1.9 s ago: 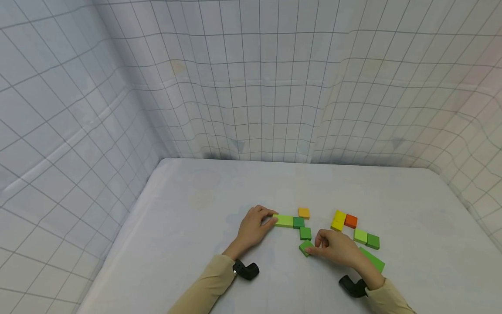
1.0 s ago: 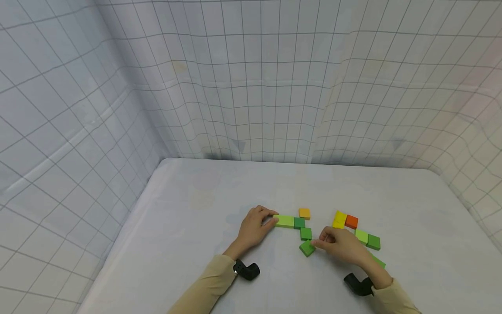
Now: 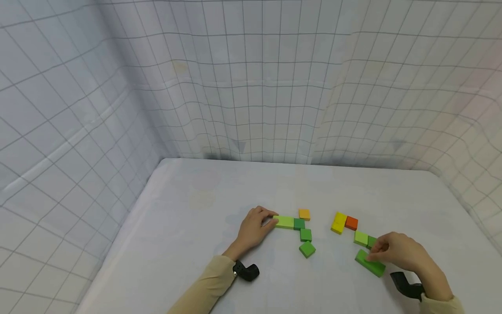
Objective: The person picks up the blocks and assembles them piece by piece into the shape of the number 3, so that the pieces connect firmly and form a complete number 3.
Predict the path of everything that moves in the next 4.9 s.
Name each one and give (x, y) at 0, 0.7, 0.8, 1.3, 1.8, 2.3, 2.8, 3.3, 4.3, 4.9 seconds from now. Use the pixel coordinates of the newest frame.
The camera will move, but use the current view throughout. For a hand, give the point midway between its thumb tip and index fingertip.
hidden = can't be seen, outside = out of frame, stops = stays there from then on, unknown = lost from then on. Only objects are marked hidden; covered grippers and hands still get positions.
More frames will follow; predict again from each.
long green block: (370, 263) (362, 262) (357, 261) (344, 261) (340, 267) (331, 273) (331, 272) (320, 277) (286, 269) (284, 259)
right hand: (360, 256) (353, 260) (348, 261) (336, 258) (337, 264) (328, 269) (331, 274) (321, 278) (286, 271) (284, 262)

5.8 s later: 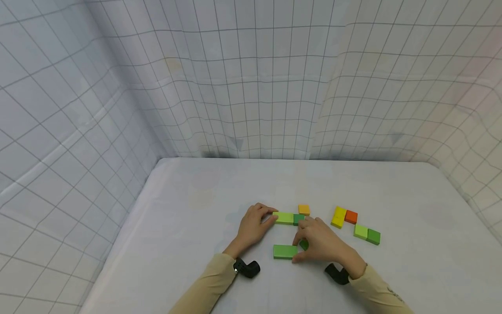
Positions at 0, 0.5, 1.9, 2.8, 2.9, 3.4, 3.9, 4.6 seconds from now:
right hand: (285, 255) (285, 255) (288, 252) (289, 252) (289, 251) (289, 251) (289, 251) (306, 227)

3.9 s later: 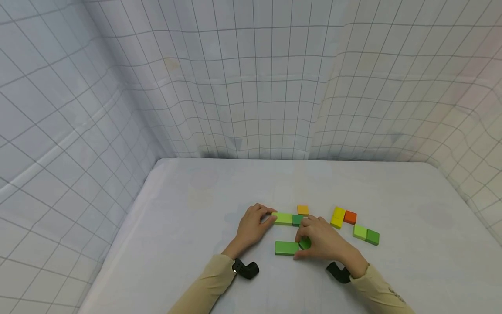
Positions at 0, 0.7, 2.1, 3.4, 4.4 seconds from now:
red-orange square block: (351, 216) hidden (346, 225) (329, 260) (295, 289)
right hand: (288, 251) (305, 227) (337, 227) (321, 259) (288, 286)

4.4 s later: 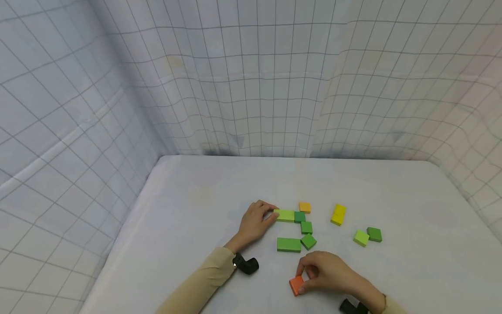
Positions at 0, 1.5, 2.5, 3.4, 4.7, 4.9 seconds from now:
red-orange square block: (297, 285) (264, 248) (266, 245) (268, 242) stops
right hand: (290, 282) (258, 249) (262, 248) stops

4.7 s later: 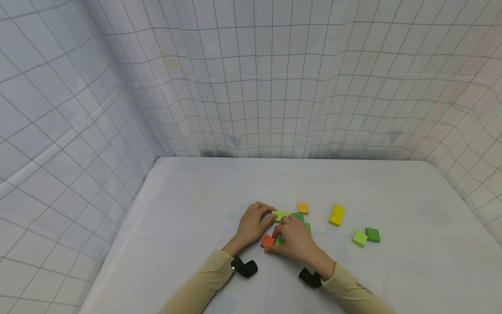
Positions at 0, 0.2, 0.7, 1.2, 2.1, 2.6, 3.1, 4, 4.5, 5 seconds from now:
lime green square block: (359, 239) (359, 239) (359, 239) (359, 239) (359, 239) (358, 238) (337, 240) (326, 219) (322, 206) (315, 198)
right hand: (262, 246) (262, 246) (262, 246) (263, 245) (338, 230) (351, 240) (330, 241) (319, 220) (316, 207) (310, 200)

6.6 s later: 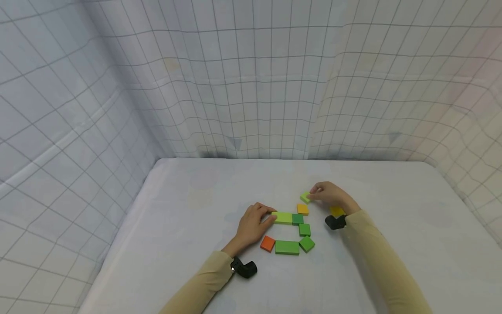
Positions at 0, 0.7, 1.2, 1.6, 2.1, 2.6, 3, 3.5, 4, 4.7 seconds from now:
long yellow block: (336, 212) (336, 212) (336, 212) (336, 212) (336, 212) (336, 212) (336, 212) (336, 212) (341, 209) (326, 195)
right hand: (301, 196) (298, 198) (296, 197) (296, 198) (296, 198) (296, 197) (307, 197) (329, 205) (336, 209) (323, 195)

